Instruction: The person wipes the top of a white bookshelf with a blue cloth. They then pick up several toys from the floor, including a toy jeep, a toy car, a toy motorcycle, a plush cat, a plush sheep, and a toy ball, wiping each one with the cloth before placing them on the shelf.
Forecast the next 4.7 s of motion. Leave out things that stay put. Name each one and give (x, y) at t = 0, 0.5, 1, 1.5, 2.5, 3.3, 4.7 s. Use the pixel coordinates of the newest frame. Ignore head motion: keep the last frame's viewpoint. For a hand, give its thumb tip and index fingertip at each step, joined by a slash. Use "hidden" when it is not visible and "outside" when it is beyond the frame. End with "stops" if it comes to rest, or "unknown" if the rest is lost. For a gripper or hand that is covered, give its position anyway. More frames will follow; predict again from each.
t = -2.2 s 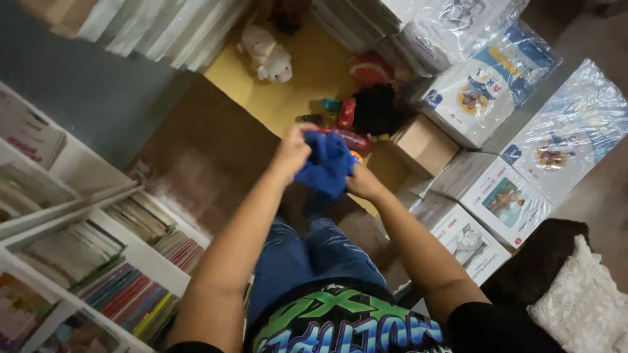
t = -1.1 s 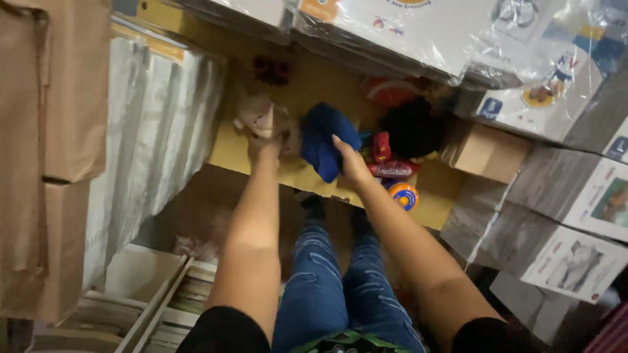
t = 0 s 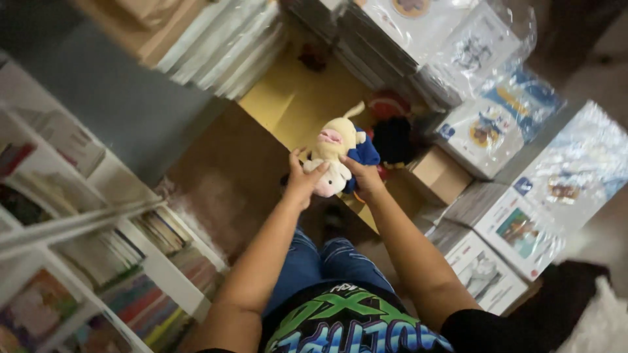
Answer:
blue cloth: (363, 154) (288, 158) (270, 246) (164, 341) outside hidden hidden
cream plush sheep with pink snout: (333, 154) (279, 219) outside outside outside hidden hidden
left hand: (329, 162)/(303, 148) (300, 228)/(269, 193) outside/(195, 320) outside outside unknown
right hand: (335, 149)/(351, 148) (286, 197)/(292, 171) (224, 239)/(225, 229) (135, 339)/(142, 324) outside unknown

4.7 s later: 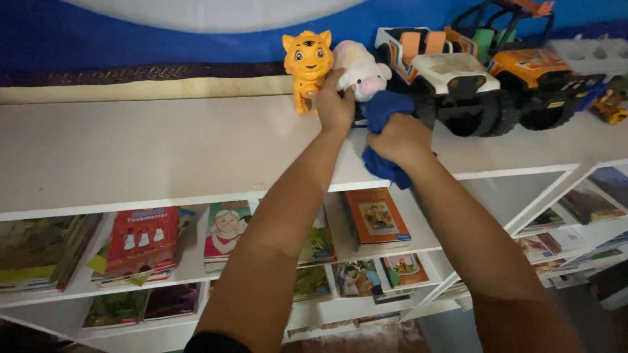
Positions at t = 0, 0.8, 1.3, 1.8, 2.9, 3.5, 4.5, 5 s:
blue cloth: (389, 132) (384, 131) (407, 144) (425, 298) outside outside outside outside
left hand: (354, 88)/(344, 71) (353, 94)/(351, 70) (365, 121)/(369, 88) (398, 305)/(400, 290) outside outside outside outside
right hand: (367, 136)/(394, 136) (364, 135)/(385, 136) (400, 163)/(405, 152) (452, 279)/(442, 282) outside outside outside outside

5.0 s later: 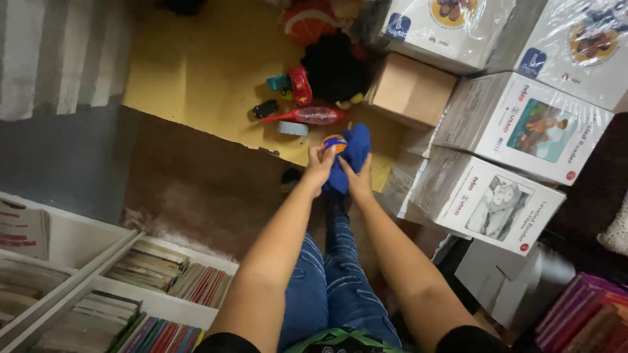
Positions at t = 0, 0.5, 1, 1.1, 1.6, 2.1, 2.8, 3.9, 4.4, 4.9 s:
blue cloth: (351, 155) (366, 176) (301, 274) (283, 282) outside outside outside outside outside outside
round orange and blue toy: (334, 146) (337, 170) (265, 271) (237, 300) outside outside outside outside outside outside
left hand: (336, 146)/(326, 146) (346, 174)/(325, 159) (285, 279)/(260, 237) (248, 320)/(215, 267) outside outside outside outside outside outside
right hand: (342, 160)/(364, 149) (364, 179)/(374, 162) (265, 229)/(279, 219) (243, 241)/(258, 225) outside outside outside outside outside outside

